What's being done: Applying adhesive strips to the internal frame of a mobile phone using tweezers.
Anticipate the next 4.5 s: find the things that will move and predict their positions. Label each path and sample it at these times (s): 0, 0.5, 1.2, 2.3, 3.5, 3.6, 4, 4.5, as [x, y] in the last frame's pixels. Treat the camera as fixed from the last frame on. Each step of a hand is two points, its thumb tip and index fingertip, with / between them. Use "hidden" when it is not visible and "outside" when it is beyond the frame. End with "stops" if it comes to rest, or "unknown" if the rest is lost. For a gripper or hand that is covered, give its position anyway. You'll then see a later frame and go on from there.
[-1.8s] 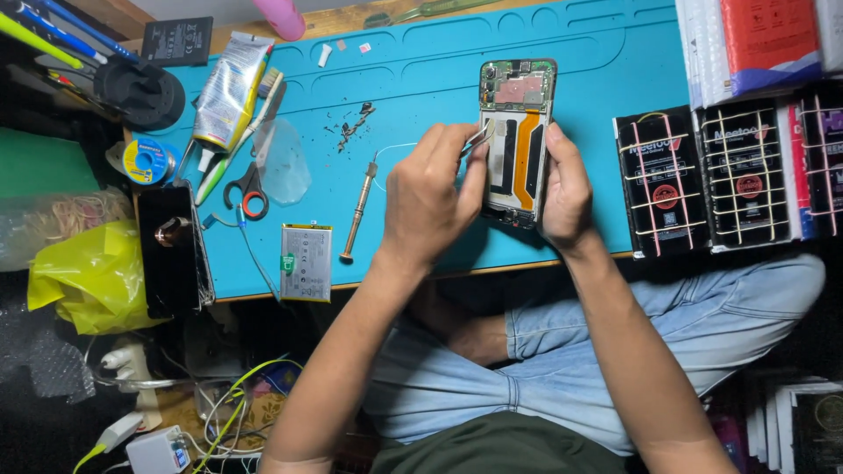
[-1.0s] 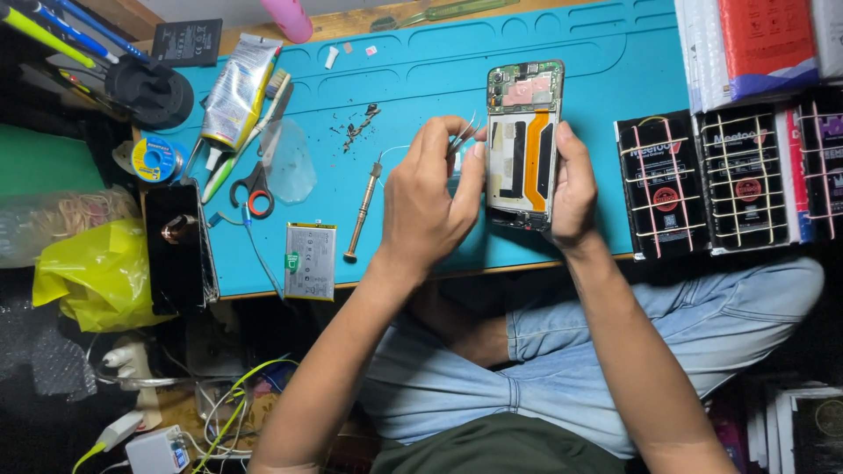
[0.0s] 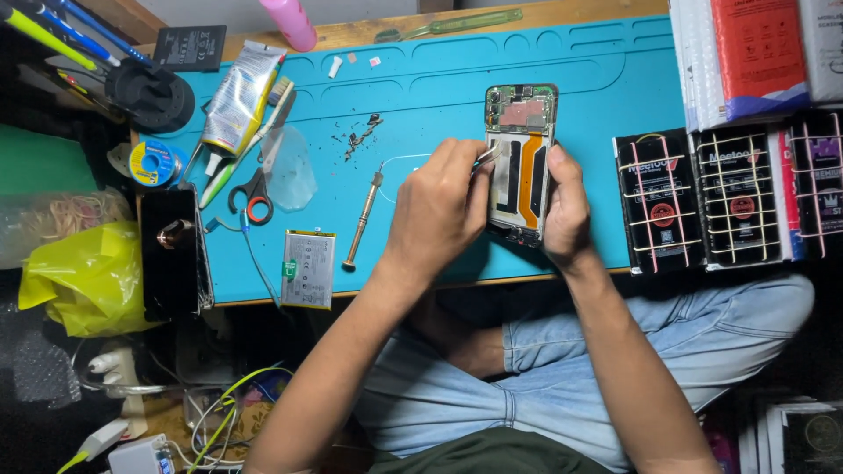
metal tweezers: [482, 158] [480, 146] [468, 159] [449, 131] [466, 178] [466, 178] [466, 177] [473, 153]
left hand: [487, 166]/[487, 156] [480, 157]/[483, 147] [473, 164]/[478, 161] [460, 140]/[466, 132] [479, 170]/[476, 157] [478, 169]/[477, 156] [483, 171]/[488, 165] [474, 160]/[478, 151]
right hand: [555, 155]/[521, 139] [552, 147]/[519, 131] [557, 151]/[526, 144] [549, 150]/[497, 141] [568, 138]/[533, 117] [567, 138]/[532, 118] [561, 146]/[521, 117] [536, 149]/[523, 108]

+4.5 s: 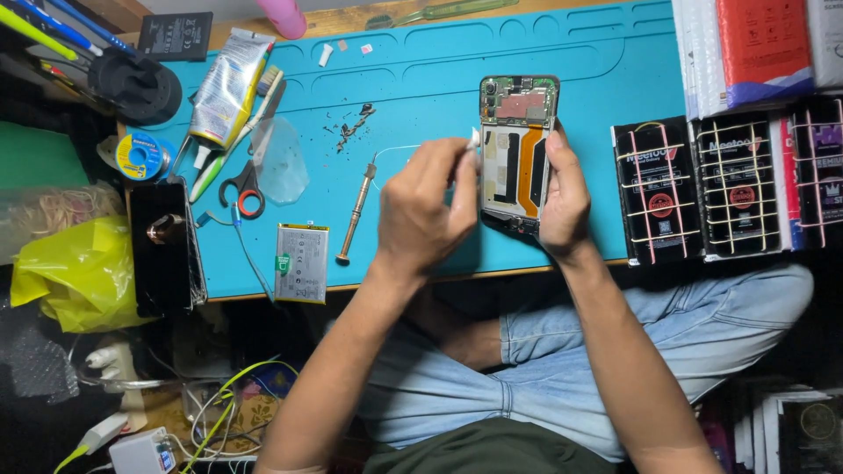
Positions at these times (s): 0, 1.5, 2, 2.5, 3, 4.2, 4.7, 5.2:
opened smartphone frame: [516, 155] [519, 160] [531, 158] [530, 157] [531, 157] [509, 112] [495, 113] [490, 119]
metal tweezers: [469, 146] [462, 127] [294, 120] [295, 112] [299, 120] [467, 161] [470, 166] [470, 174]
black adhesive strip: [512, 167] [516, 173] [522, 170] [522, 170] [523, 169] [507, 125] [495, 128] [491, 131]
left hand: [469, 153]/[474, 144] [464, 132]/[472, 128] [312, 125]/[330, 111] [307, 100]/[308, 141] [332, 120]/[327, 119] [474, 172]/[478, 155] [476, 170]/[473, 158] [475, 177]/[468, 172]
right hand: [533, 141]/[520, 98] [555, 139]/[517, 108] [562, 140]/[514, 110] [565, 140]/[510, 111] [574, 134]/[505, 114] [515, 193]/[521, 82] [514, 188]/[518, 88] [513, 191]/[509, 91]

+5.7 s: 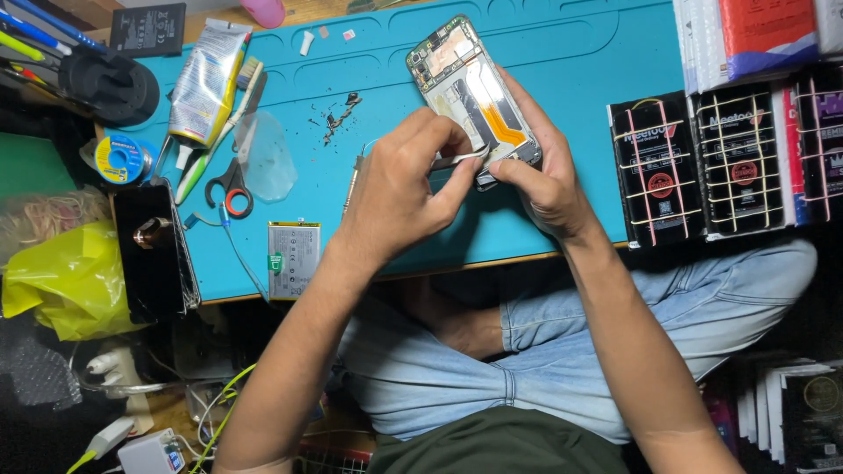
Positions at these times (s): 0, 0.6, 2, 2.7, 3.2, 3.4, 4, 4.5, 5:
opened smartphone frame: [474, 103] [468, 103] [466, 96] [468, 94] [471, 93] [486, 111] [488, 100] [485, 102] [505, 110]
metal tweezers: [458, 159] [464, 151] [472, 131] [468, 144] [476, 139] [497, 155] [485, 141] [450, 126] [333, 93]
black adhesive strip: [474, 113] [460, 103] [457, 99] [461, 99] [467, 96] [481, 110] [485, 104] [479, 100] [493, 105]
left hand: [468, 163]/[459, 155] [467, 165]/[471, 134] [476, 151]/[478, 135] [475, 163]/[478, 138] [477, 162]/[488, 132] [497, 173]/[498, 152] [495, 149]/[498, 145] [470, 119]/[476, 125] [345, 62]/[354, 66]
right hand: [502, 177]/[494, 74] [498, 182]/[487, 77] [499, 177]/[487, 83] [498, 178]/[487, 83] [522, 151]/[489, 76] [539, 108]/[495, 61] [545, 93]/[488, 102] [537, 103]/[491, 97] [553, 96]/[482, 106]

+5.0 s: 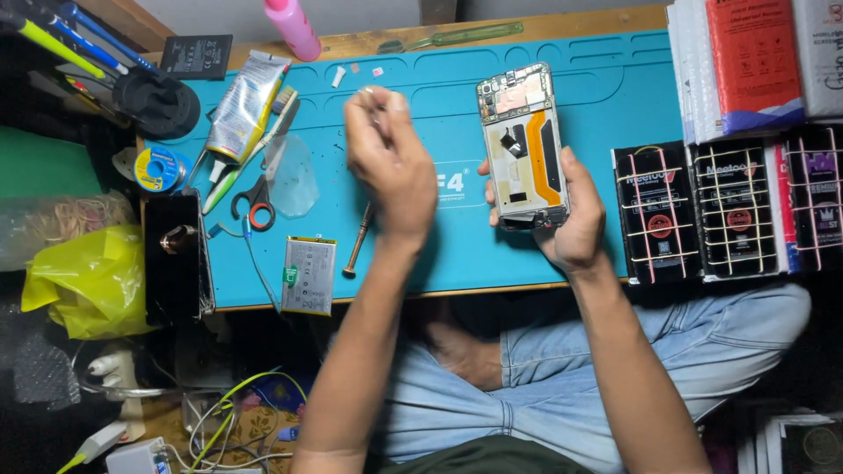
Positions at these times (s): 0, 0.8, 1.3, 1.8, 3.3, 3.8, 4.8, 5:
opened smartphone frame: [524, 146] [524, 160] [519, 162] [531, 161] [536, 161] [535, 161] [518, 138] [522, 139]
metal tweezers: [378, 121] [481, 157] [456, 113] [306, 113] [309, 121] [319, 126] [431, 176] [456, 188]
left hand: [392, 96]/[398, 100] [512, 155]/[509, 154] [484, 105]/[482, 108] [344, 112]/[346, 106] [355, 135]/[350, 124] [348, 123]/[352, 118] [378, 147]/[383, 124] [474, 186]/[480, 172]
right hand: [568, 137]/[503, 141] [559, 148]/[522, 132] [520, 158]/[513, 128] [572, 152]/[505, 127] [574, 155]/[508, 131] [572, 154]/[507, 131] [558, 160]/[511, 108] [534, 192]/[525, 110]

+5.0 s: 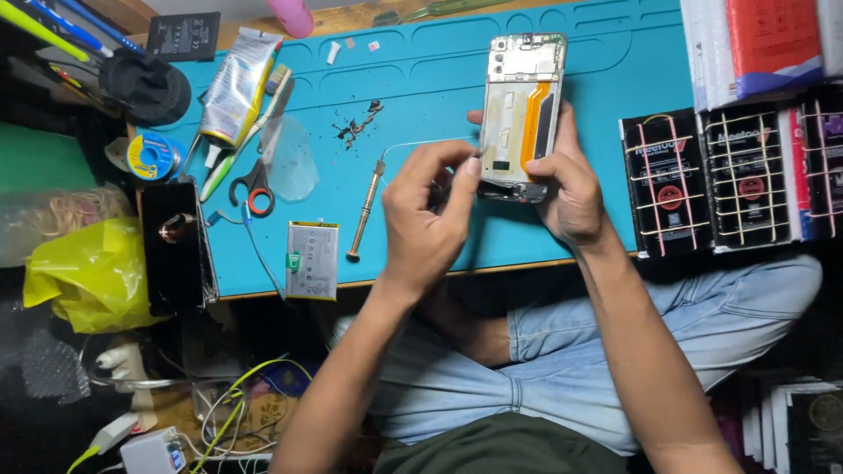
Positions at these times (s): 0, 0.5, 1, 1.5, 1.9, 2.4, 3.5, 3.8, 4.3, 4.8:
opened smartphone frame: [522, 117] [502, 101] [495, 92] [495, 92] [496, 94] [501, 90] [540, 90] [546, 89] [532, 104] [524, 107]
metal tweezers: [454, 171] [484, 149] [492, 167] [492, 168] [490, 167] [498, 161] [511, 169] [520, 168] [486, 152] [472, 147]
left hand: [473, 169]/[479, 153] [494, 141]/[495, 143] [509, 162]/[500, 163] [508, 164]/[501, 167] [506, 159]/[500, 164] [508, 160]/[505, 159] [529, 166]/[521, 167] [534, 166]/[523, 166] [503, 142]/[500, 144] [487, 139]/[486, 140]
right hand: [535, 172]/[524, 85] [524, 178]/[525, 89] [527, 173]/[518, 94] [523, 175]/[514, 94] [522, 163]/[527, 95] [526, 161]/[535, 94] [570, 123]/[548, 80] [568, 125]/[553, 80] [568, 131]/[545, 91] [556, 141]/[533, 89]

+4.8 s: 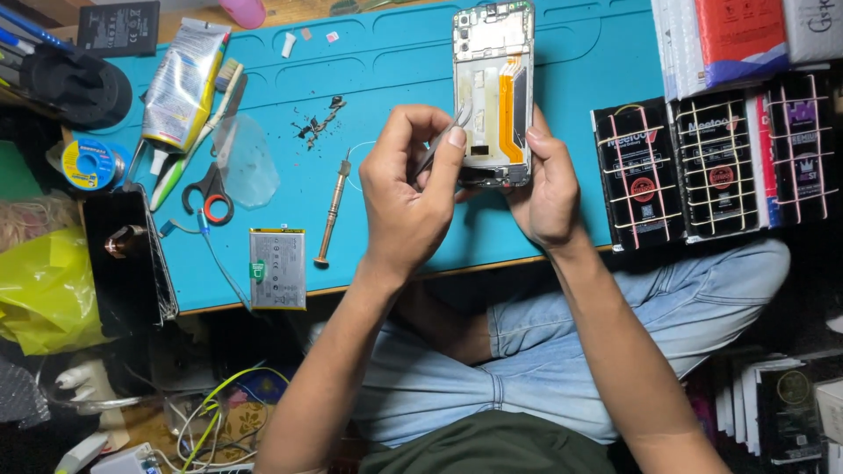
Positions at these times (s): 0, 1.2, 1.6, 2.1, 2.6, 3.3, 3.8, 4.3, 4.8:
opened smartphone frame: [494, 95] [457, 108] [452, 99] [445, 100] [444, 101] [446, 100] [447, 94] [446, 94] [450, 81]
metal tweezers: [439, 142] [409, 116] [458, 137] [457, 153] [455, 154] [460, 148] stops
left hand: [454, 133]/[454, 134] [473, 113]/[431, 126] [466, 142]/[467, 131] [470, 155]/[460, 156] [473, 147]/[460, 158] [475, 142]/[468, 148] stops
right hand: [529, 131]/[502, 74] [513, 140]/[475, 93] [507, 132]/[475, 93] [495, 150]/[473, 96] [488, 146]/[476, 94] [492, 141]/[482, 95] stops

